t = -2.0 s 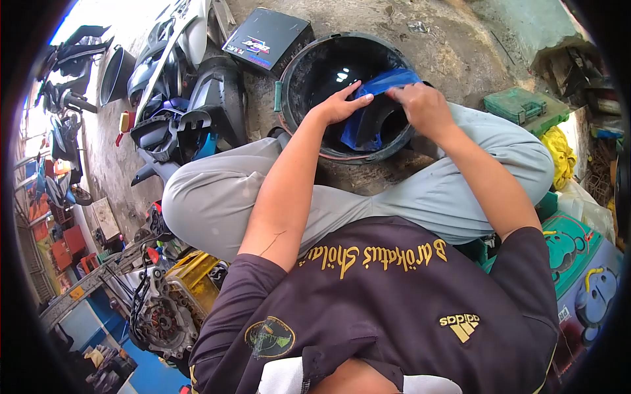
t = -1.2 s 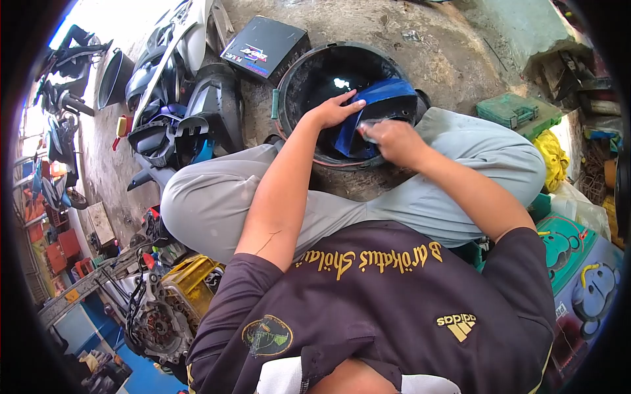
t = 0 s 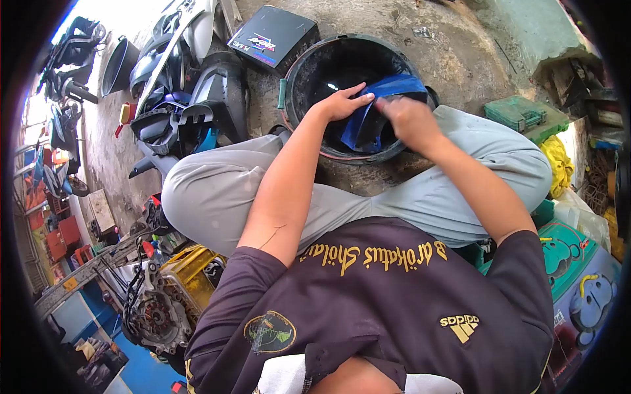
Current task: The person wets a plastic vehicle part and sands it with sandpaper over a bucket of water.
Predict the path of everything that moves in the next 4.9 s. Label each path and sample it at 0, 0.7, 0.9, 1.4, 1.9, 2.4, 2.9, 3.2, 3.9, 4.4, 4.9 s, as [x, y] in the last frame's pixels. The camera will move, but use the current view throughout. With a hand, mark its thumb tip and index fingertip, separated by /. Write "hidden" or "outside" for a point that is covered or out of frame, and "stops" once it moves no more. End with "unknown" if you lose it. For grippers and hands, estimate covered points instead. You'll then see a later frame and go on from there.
blue and black plastic vehicle panel: [377, 106] [380, 108] [384, 103] [380, 98] [389, 100] stops
folded red-grey sandpaper: [385, 102] [398, 87] [379, 114] [403, 84] [409, 98] [423, 84] [406, 105] [405, 106] [395, 112] [410, 93] [386, 128]
left hand: [372, 95]/[363, 86] [373, 97]/[363, 86] [373, 96]/[363, 85] [375, 92]/[366, 70] [383, 94]/[381, 74] stops
right hand: [388, 116]/[379, 110] [399, 96]/[393, 91] [380, 121]/[377, 116] [406, 92]/[396, 84] [411, 105]/[409, 101] [424, 94]/[418, 88] [407, 108]/[402, 99] [406, 109]/[409, 105] [401, 117]/[392, 111] [412, 101]/[403, 92] [389, 128]/[386, 124]

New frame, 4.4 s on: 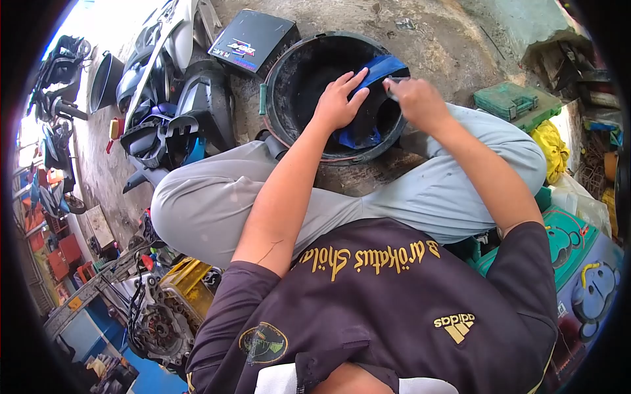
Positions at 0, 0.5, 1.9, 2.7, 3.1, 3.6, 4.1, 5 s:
folded red-grey sandpaper: [393, 88] [370, 126] [370, 98] [368, 96] [372, 90] [365, 114] [365, 122] [370, 104]
left hand: [365, 92]/[365, 70] [363, 88]/[365, 72] [355, 83]/[363, 72] stops
right hand: [396, 96]/[386, 87] [374, 126]/[370, 122] [373, 103]/[368, 99] [373, 104]/[372, 100] [372, 96]/[374, 93] [370, 113]/[367, 113] [373, 130]/[363, 125] [374, 113]/[369, 110]

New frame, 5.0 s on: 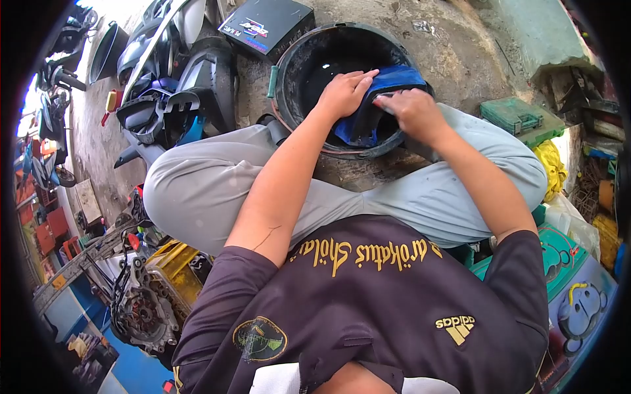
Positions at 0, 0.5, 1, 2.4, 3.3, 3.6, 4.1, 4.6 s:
folded red-grey sandpaper: [384, 100] [369, 128] [376, 115] [359, 135] [366, 134] [370, 131] [378, 118] [382, 101]
right hand: [387, 110]/[382, 107] [377, 131]/[367, 125] [381, 124]/[374, 120] [368, 137]/[357, 133] [368, 141]/[365, 137] [373, 135]/[370, 134] [381, 124]/[376, 121] [390, 109]/[381, 105]

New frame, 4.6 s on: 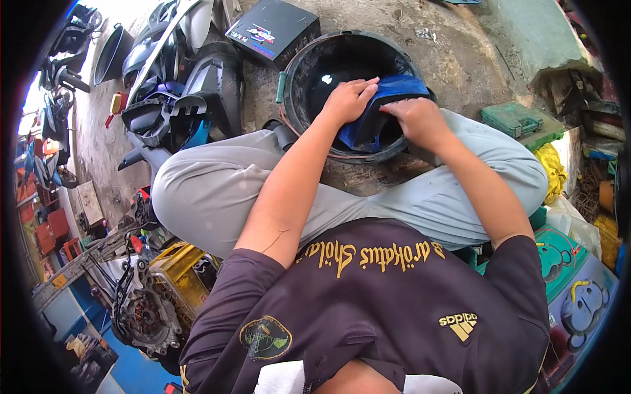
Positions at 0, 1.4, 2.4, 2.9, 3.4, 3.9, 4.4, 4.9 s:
blue and black plastic vehicle panel: [378, 106] [385, 105] [384, 107] [377, 109] [367, 101] [357, 100] [366, 81] [341, 60]
folded red-grey sandpaper: [387, 107] [380, 127] [426, 77] [393, 104] [428, 98] [416, 100] [414, 106] [380, 68]
left hand: [374, 88]/[375, 81] [374, 86]/[375, 80] [372, 93]/[366, 84] [361, 135]/[349, 103] [352, 112]/[342, 79] [340, 88]/[352, 95] [386, 105]/[387, 92] [354, 93]/[358, 61]
right hand: [395, 115]/[386, 111] [384, 134]/[379, 131] [428, 85]/[419, 75] [392, 109]/[392, 107] [426, 86]/[417, 77] [418, 89]/[408, 82] [411, 100]/[398, 91] [394, 83]/[376, 68]

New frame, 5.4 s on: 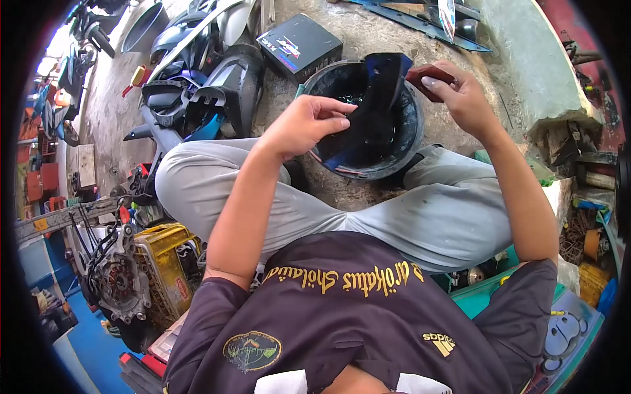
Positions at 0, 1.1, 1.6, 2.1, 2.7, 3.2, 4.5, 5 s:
blue and black plastic vehicle panel: [373, 113] [394, 51] [369, 94] [363, 100] [349, 94] [366, 90] [361, 88] [356, 91]
folded red-grey sandpaper: [429, 81] [480, 70] [423, 110] [437, 97] [383, 87] [346, 102] [348, 83] [379, 82]
left hand: [347, 123]/[355, 111] [285, 74]/[305, 82] [329, 111]/[298, 98] [330, 112]/[308, 94] [328, 113]/[317, 83] [316, 97]/[305, 80] [319, 93]/[308, 79] [320, 94]/[311, 81]
right hand: [425, 82]/[411, 76] [488, 58]/[479, 47] [424, 103]/[419, 99] [434, 95]/[432, 89] [379, 99]/[375, 79] [352, 113]/[338, 92] [352, 95]/[342, 77] [376, 91]/[370, 68]

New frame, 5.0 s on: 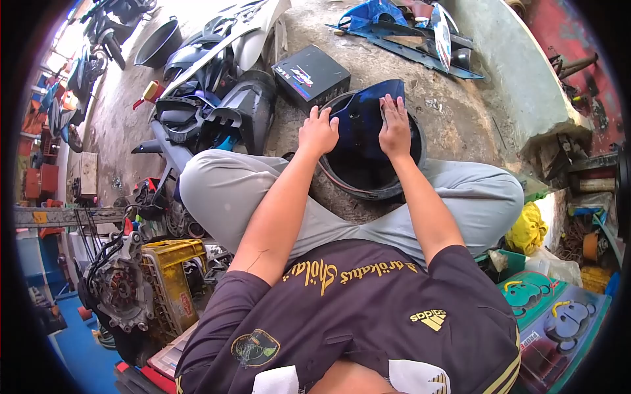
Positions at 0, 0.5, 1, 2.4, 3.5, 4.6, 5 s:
folded red-grey sandpaper: [387, 109] [355, 119] [390, 107] [369, 104] [381, 93] [385, 93] [364, 101]
right hand: [385, 118]/[380, 97] [364, 126]/[351, 108] [391, 114]/[381, 101] [371, 118]/[361, 100] [377, 103]/[372, 86] [379, 103]/[377, 90] [364, 111]/[357, 97]

